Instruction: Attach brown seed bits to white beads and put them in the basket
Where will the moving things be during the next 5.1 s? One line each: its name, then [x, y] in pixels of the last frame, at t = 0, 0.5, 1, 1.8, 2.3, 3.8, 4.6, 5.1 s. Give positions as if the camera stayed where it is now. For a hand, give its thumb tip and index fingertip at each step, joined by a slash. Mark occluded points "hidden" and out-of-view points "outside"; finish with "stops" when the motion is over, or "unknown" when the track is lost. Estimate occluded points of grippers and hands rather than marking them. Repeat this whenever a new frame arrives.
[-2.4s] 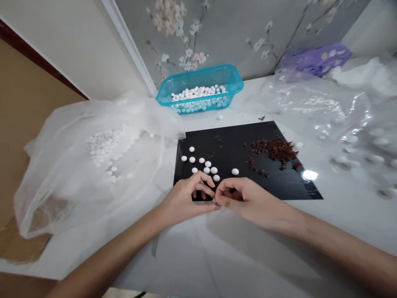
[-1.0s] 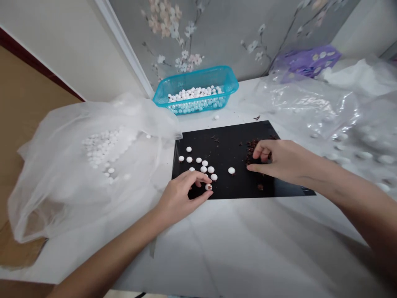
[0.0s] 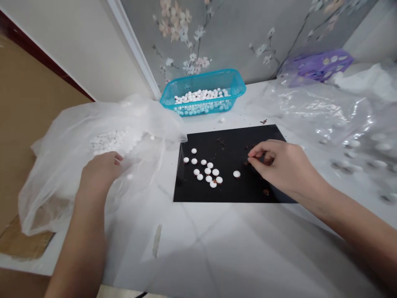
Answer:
white bead: hidden [205, 184] [215, 192] [215, 194] [215, 195] [213, 187] stops
left hand: [124, 164]/[123, 163] [204, 186]/[208, 180] [216, 196]/[214, 184] [216, 197]/[212, 191] [215, 199]/[212, 192] [211, 194]/[211, 186] [115, 175]/[114, 169] [111, 174]/[112, 171]
right hand: [254, 159]/[252, 161] [250, 162]/[237, 159] [227, 187]/[218, 186] [227, 198]/[229, 200] [229, 194]/[224, 197] [245, 172]/[237, 169] [249, 162]/[244, 163] [248, 162]/[244, 163]

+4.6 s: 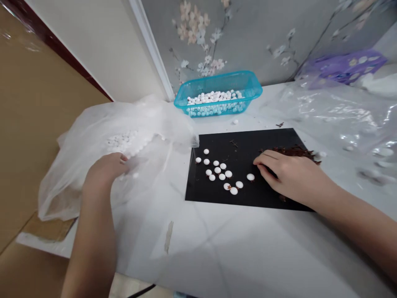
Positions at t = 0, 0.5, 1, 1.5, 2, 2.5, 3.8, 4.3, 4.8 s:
white bead: hidden hidden hidden [212, 191] [222, 193] [223, 194] [234, 190] stops
left hand: [129, 169]/[129, 163] [126, 168]/[126, 166] [196, 177]/[198, 172] [216, 196]/[210, 192] [225, 197]/[222, 194] [225, 197]/[221, 195] [146, 156]/[143, 154] unknown
right hand: [263, 164]/[257, 165] [262, 164]/[257, 165] [260, 161]/[257, 162] [242, 182]/[238, 183] [233, 191]/[229, 194] [234, 198]/[227, 200] [264, 162]/[259, 162] stops

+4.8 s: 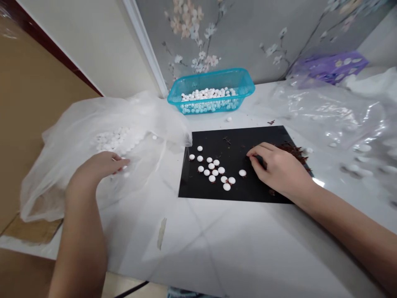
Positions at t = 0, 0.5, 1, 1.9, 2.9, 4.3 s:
white bead: hidden [126, 158] [219, 192] [212, 187] [216, 186] [218, 190]
right hand: [255, 157]/[249, 158] [250, 156]/[246, 154] [249, 154]/[245, 153] [244, 154]/[242, 154] [242, 162]/[237, 160] [221, 187]/[221, 195]

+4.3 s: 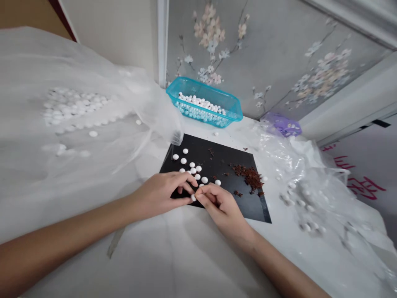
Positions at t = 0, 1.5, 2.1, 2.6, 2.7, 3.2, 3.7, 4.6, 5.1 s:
white bead: [194, 197] [194, 196] [195, 196] [193, 195] [194, 191] [205, 198] [205, 198] [205, 198] hidden
handful of white beads with brown bits: [192, 168] [192, 168] [192, 168] [192, 168] [192, 168] [192, 168] [194, 172] [199, 176] [202, 186]
left hand: [190, 199]/[194, 189] [192, 199]/[192, 197] [194, 198]/[194, 198] [194, 198]/[193, 198] [192, 195]/[190, 194] [184, 174]/[183, 150] [205, 192]/[206, 151] [217, 194]/[207, 173] [211, 199]/[205, 181]
right hand: [199, 194]/[196, 202] [201, 202]/[194, 196] [200, 208]/[193, 195] [203, 206]/[194, 194] [208, 198]/[200, 188] [214, 184]/[212, 179] [210, 187]/[209, 176] [227, 173]/[223, 175] [226, 174]/[222, 175]

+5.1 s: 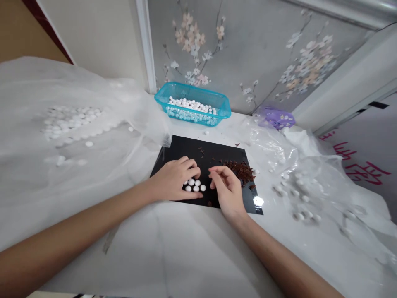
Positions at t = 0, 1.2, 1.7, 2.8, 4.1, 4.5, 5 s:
handful of white beads with brown bits: [194, 185] [197, 177] [189, 162] [191, 176] [186, 82] hidden hidden
white bead: hidden [206, 178] [210, 172] [211, 119] hidden hidden hidden
three white beads: hidden hidden hidden hidden [158, 168] [158, 168] [166, 169]
left hand: [201, 197]/[196, 180] [200, 182]/[193, 180] [197, 166]/[190, 168] [192, 177]/[187, 178] [194, 91]/[184, 95] [189, 86]/[186, 90] [174, 170]/[170, 171]
right hand: [212, 171]/[210, 172] [204, 179]/[206, 180] [207, 171]/[211, 172] [209, 117]/[211, 122] [208, 175]/[200, 174] [208, 177]/[201, 178] [208, 181]/[199, 181]

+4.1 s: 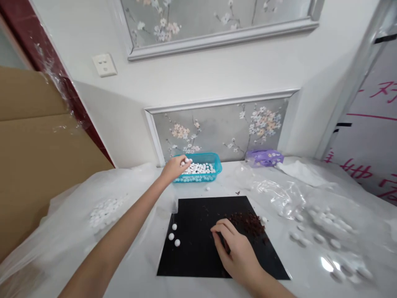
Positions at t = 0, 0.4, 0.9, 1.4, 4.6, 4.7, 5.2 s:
left hand: [192, 164]/[187, 168] [189, 159]/[188, 161] [189, 235]/[187, 237] [190, 173]/[184, 180] [142, 185]/[141, 187] [145, 185]/[143, 190] [143, 188]/[141, 195]
right hand: [218, 235]/[211, 235] [218, 237]/[212, 239] [218, 241]/[212, 243] [219, 239]/[213, 242] [220, 245]/[216, 248] stops

